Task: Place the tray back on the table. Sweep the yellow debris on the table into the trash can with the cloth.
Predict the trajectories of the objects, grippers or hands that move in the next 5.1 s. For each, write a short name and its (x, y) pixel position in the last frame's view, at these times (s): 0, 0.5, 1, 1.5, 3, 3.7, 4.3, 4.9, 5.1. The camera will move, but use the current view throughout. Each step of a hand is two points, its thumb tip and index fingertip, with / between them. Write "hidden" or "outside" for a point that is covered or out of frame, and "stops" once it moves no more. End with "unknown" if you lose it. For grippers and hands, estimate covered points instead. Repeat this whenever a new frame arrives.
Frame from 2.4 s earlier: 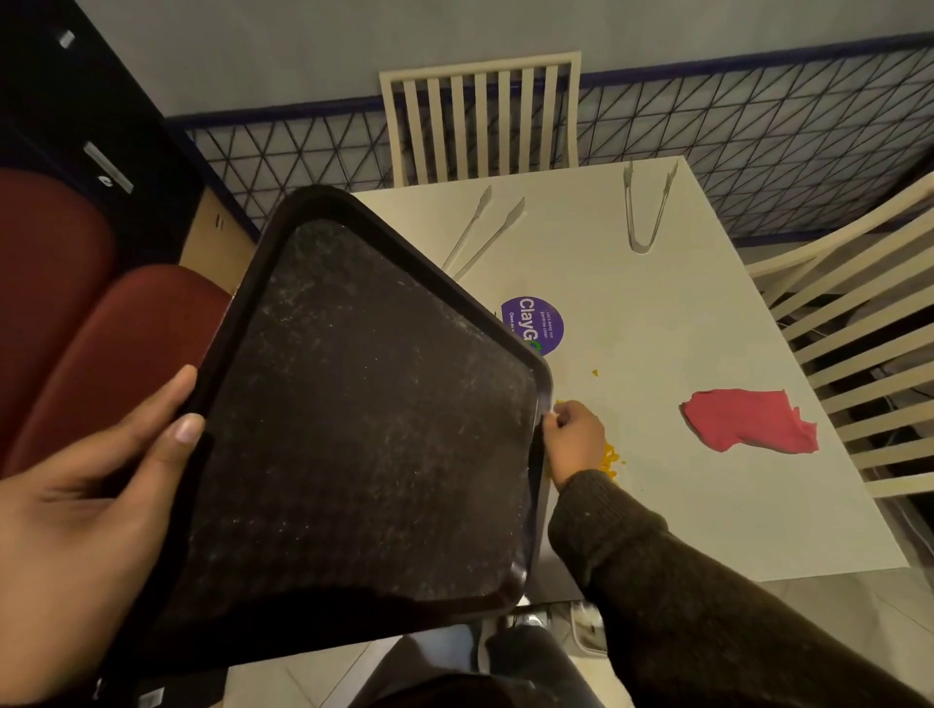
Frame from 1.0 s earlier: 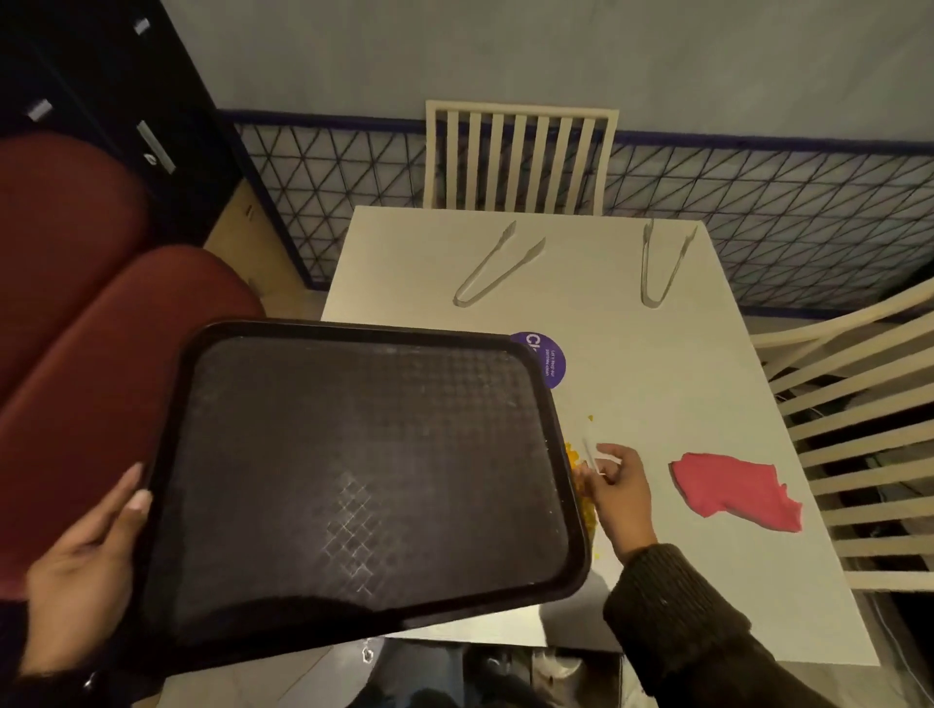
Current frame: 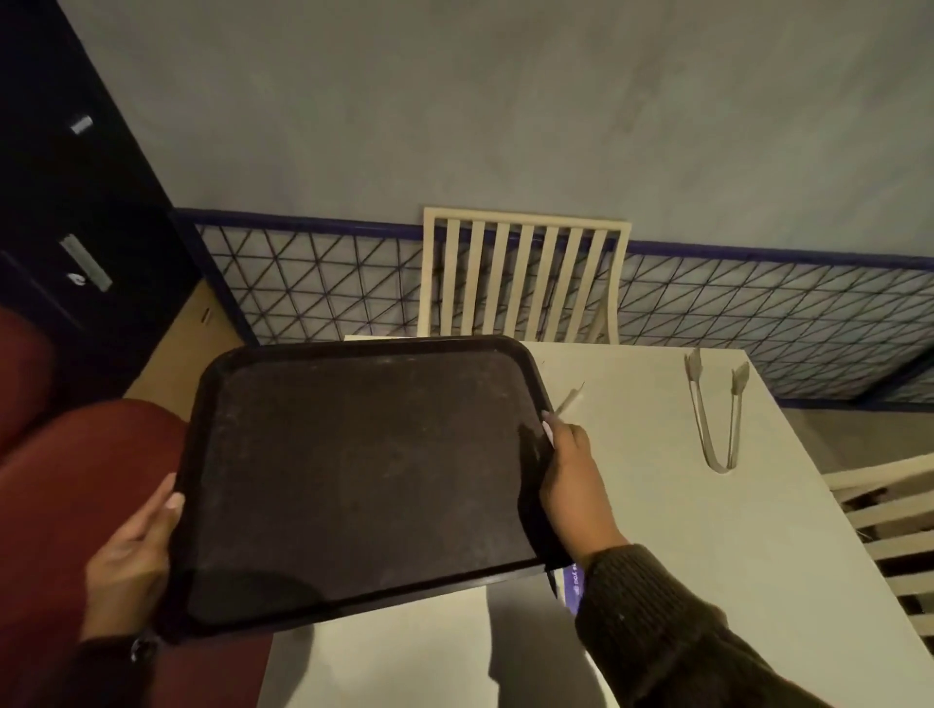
dark brown tray: (365, 474) (366, 451) (367, 433) (457, 423) (467, 418) stops
metal tongs: (563, 404) (531, 411) (586, 435) (642, 461) (661, 484) stops
pink cloth: outside outside outside outside outside outside outside (660, 700) outside
small white scraper: (549, 432) (497, 422) (553, 448) (609, 474) (787, 692) outside outside outside outside
right hand: (538, 448)/(541, 407) (492, 452)/(476, 426) (553, 467)/(549, 462) (603, 497)/(603, 489) (779, 693)/(770, 676) outside outside outside outside

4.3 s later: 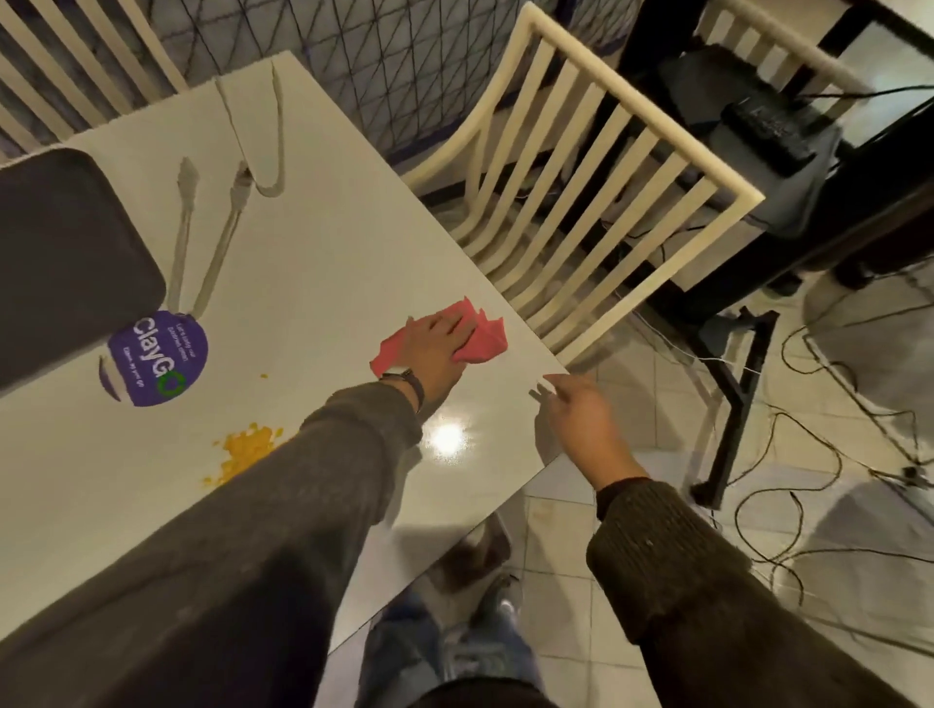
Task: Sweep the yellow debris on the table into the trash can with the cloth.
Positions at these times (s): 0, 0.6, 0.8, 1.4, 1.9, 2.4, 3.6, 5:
pink cloth: (445, 337) (180, 420) (77, 520) (171, 479) (303, 484) (131, 573) (320, 333) (356, 462)
yellow debris: (245, 453) (245, 453) (245, 453) (245, 453) (352, 492) (356, 486) (356, 486) (389, 516)
small white scraper: (547, 388) (477, 456) (459, 469) (501, 509) (523, 533) (513, 526) (543, 514) (539, 538)
left hand: (461, 354)/(475, 314) (147, 415)/(152, 387) (37, 519)/(39, 484) (174, 477)/(160, 440) (304, 484)/(300, 445) (96, 578)/(111, 558) (322, 333)/(322, 307) (359, 465)/(373, 434)
right hand: (557, 396)/(543, 382) (488, 467)/(473, 438) (466, 479)/(450, 450) (498, 511)/(479, 491) (523, 538)/(501, 512) (513, 532)/(491, 512) (541, 519)/(524, 491) (539, 545)/(518, 515)

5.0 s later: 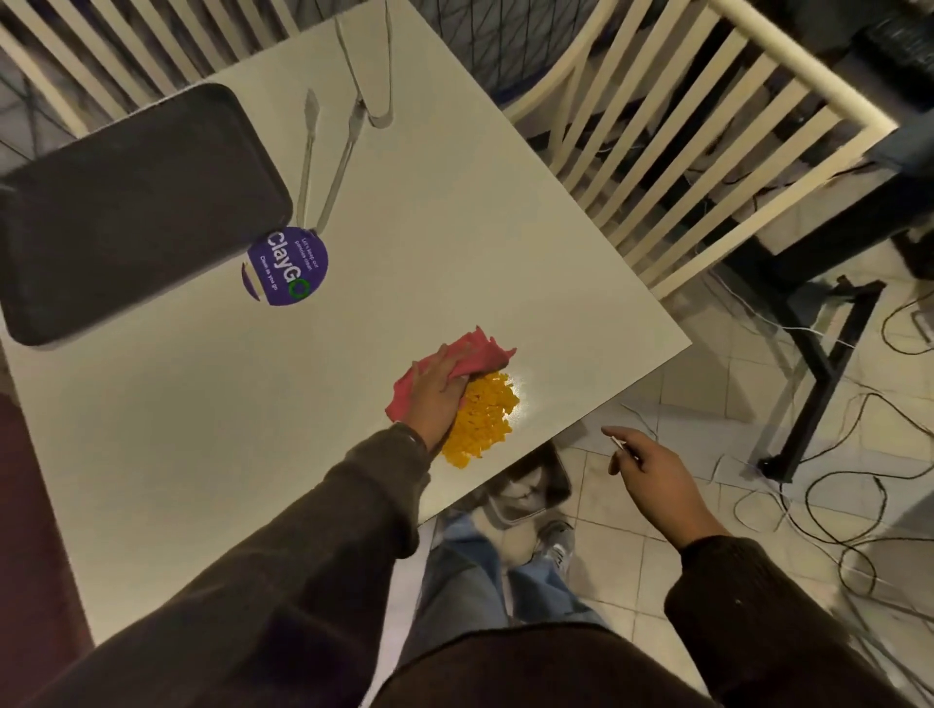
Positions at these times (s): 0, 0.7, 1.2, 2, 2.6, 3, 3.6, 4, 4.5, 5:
pink cloth: (452, 368) (352, 455) (416, 459) (462, 468) (403, 388) (416, 384) (441, 456) (501, 478) (433, 475) (442, 406)
yellow debris: (480, 416) (476, 416) (480, 414) (492, 414) (492, 414) (492, 414) (494, 415) (514, 418) (515, 412) (514, 410)
small white scraper: (622, 445) (627, 445) (640, 463) (658, 477) (651, 504) (638, 490) (635, 466) (665, 469) (663, 458) (658, 464)
left hand: (457, 367)/(468, 345) (365, 465)/(342, 428) (425, 457)/(414, 424) (441, 467)/(434, 457) (390, 373)/(389, 368) (408, 369)/(407, 364) (443, 458)/(431, 433) (500, 474)/(484, 451) (416, 472)/(405, 453) (452, 398)/(447, 372)
right hand: (622, 450)/(601, 425) (629, 448)/(603, 429) (641, 468)/(616, 446) (661, 483)/(636, 460) (652, 510)/(633, 480) (641, 496)/(620, 469) (636, 472)/(611, 450) (668, 475)/(639, 456) (666, 464)/(637, 443) (659, 469)/(634, 449)

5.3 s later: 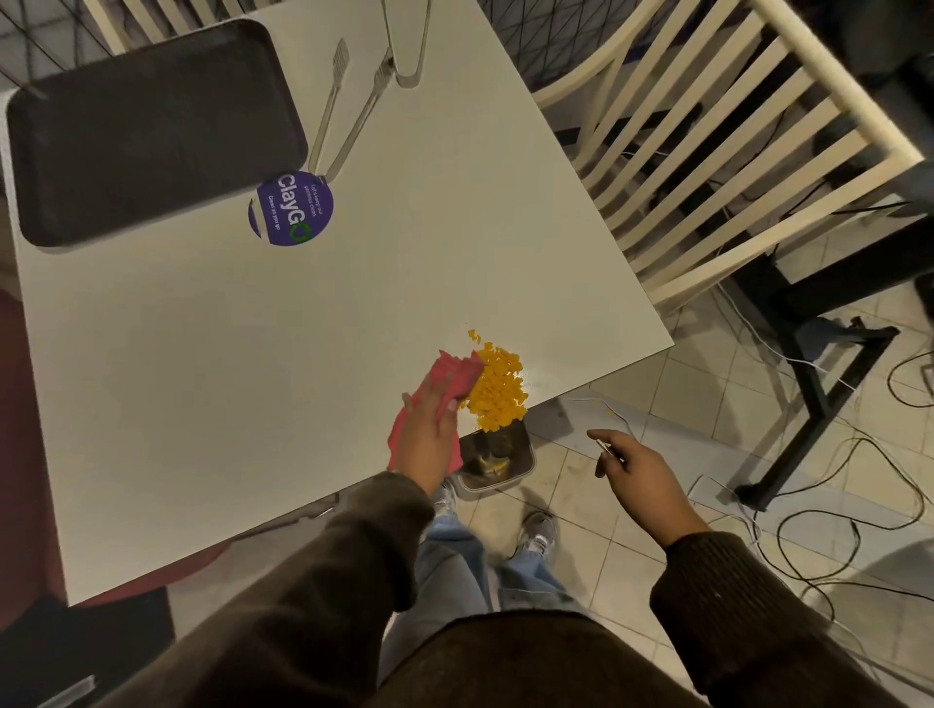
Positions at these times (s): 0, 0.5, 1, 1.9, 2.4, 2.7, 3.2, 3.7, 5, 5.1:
pink cloth: (435, 403) (468, 445) (382, 370) (453, 399) (474, 438) (404, 379) (474, 328) (470, 373) (464, 370) (491, 371)
yellow debris: (496, 385) (506, 386) (506, 381) (511, 393) (518, 395) (519, 389) (519, 389) (512, 407) (513, 465) (513, 465)
small white scraper: (606, 447) (610, 456) (615, 450) (618, 457) (614, 452) (620, 453) (649, 485) (632, 479) (655, 468) (659, 469)
left hand: (448, 397)/(442, 363) (461, 431)/(453, 413) (382, 357)/(364, 335) (464, 391)/(459, 361) (464, 425)/(461, 410) (389, 368)/(391, 361) (484, 320)/(490, 300) (481, 377)/(497, 363) (481, 361)/(467, 334) (514, 365)/(508, 338)
right hand: (607, 454)/(585, 431) (611, 461)/(590, 440) (617, 455)/(596, 431) (618, 462)/(599, 440) (616, 458)/(595, 437) (622, 458)/(600, 435) (649, 491)/(629, 465) (633, 486)/(611, 461) (658, 475)/(634, 453) (662, 476)/(639, 454)

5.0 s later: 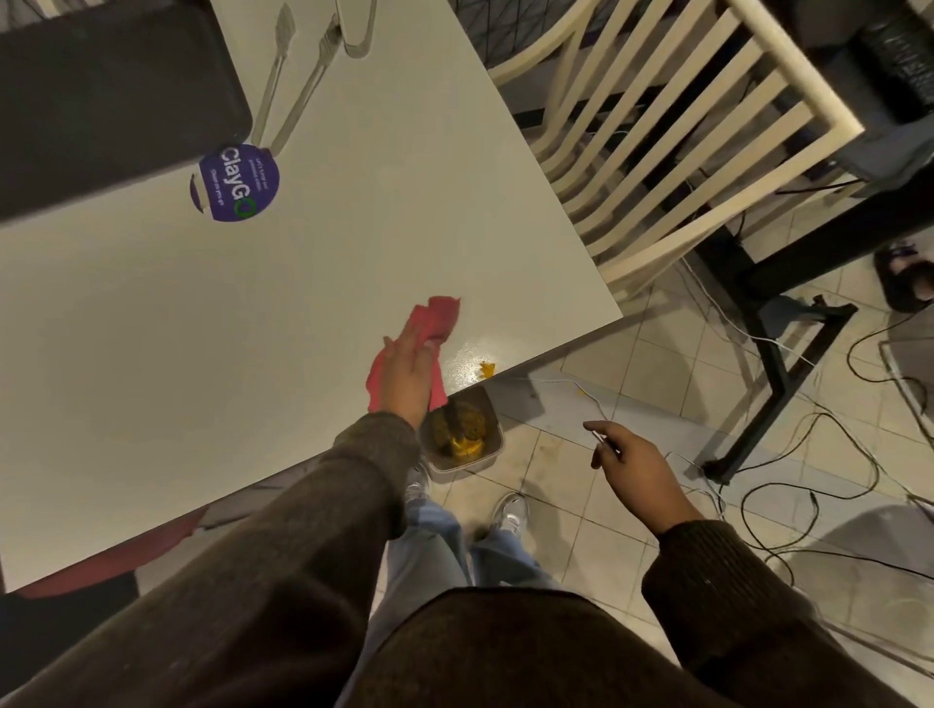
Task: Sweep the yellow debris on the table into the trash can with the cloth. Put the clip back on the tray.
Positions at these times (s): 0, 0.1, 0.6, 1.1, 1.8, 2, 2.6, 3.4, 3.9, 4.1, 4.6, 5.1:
metal tongs: (290, 83) (290, 83) (290, 83) (290, 83) (290, 83) (290, 83) (290, 83) (290, 83) (290, 83) (290, 83) (280, 75) (293, 107)
pink cloth: (419, 347) (446, 348) (451, 389) (390, 345) (480, 362) (435, 321) (436, 184) (478, 225) stops
small white scraper: (601, 438) (605, 438) (599, 432) (595, 415) (594, 369) (551, 285) (498, 227) hidden hidden hidden hidden hidden
left hand: (427, 335)/(416, 309) (461, 339)/(457, 313) (457, 379)/(470, 371) (377, 339)/(387, 327) (478, 340)/(485, 341) (437, 300)/(443, 297) (439, 167)/(463, 165) (218, 229)/(240, 219) (10, 217)/(47, 211) (34, 223)/(69, 219) (101, 209)/(126, 204) (74, 220)/(96, 207)
right hand: (603, 444)/(582, 424) (607, 445)/(587, 424) (603, 439)/(581, 419) (599, 420)/(576, 401) (591, 370)/(574, 356) (546, 287)/(543, 275) (488, 238)/(497, 222) (364, 195)/(348, 188) (183, 175)/(184, 172) (183, 179)/(191, 180) (275, 107)/(239, 65) (278, 103)/(264, 91)

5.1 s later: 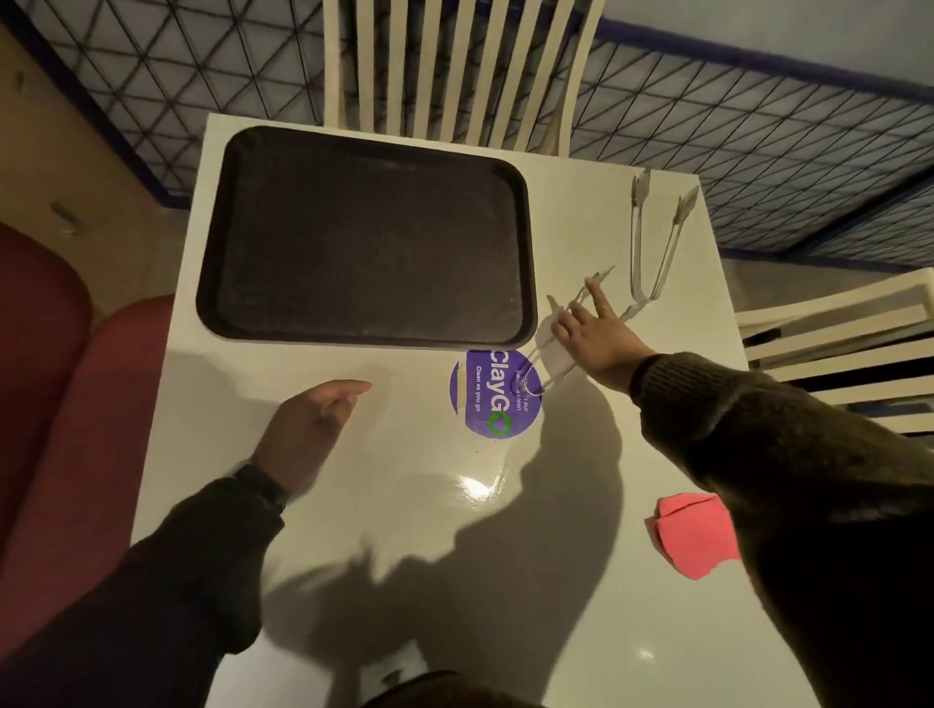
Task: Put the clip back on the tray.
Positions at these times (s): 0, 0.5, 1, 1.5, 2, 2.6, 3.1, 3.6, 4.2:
metal tongs: (574, 333) (454, 286) (313, 237) stops
metal tongs: (655, 238) (655, 238) (655, 238) (655, 238) (655, 238) (655, 238) (650, 257) (502, 247) (423, 252)
left hand: (349, 397)/(374, 387) (239, 352)/(219, 319) (225, 326)/(205, 298) (224, 326)/(203, 294) (223, 327)/(201, 301) (412, 321)/(413, 299) (413, 321)/(431, 302) (270, 288)/(285, 258) (243, 323)/(218, 300)
right hand: (578, 342)/(562, 317) (417, 260)/(462, 196) (282, 192)/(339, 143) (282, 222)/(332, 176) (439, 248)/(471, 220) (657, 290)/(646, 246) (653, 289)/(631, 256) (457, 162)/(488, 108) (383, 184)/(433, 158)

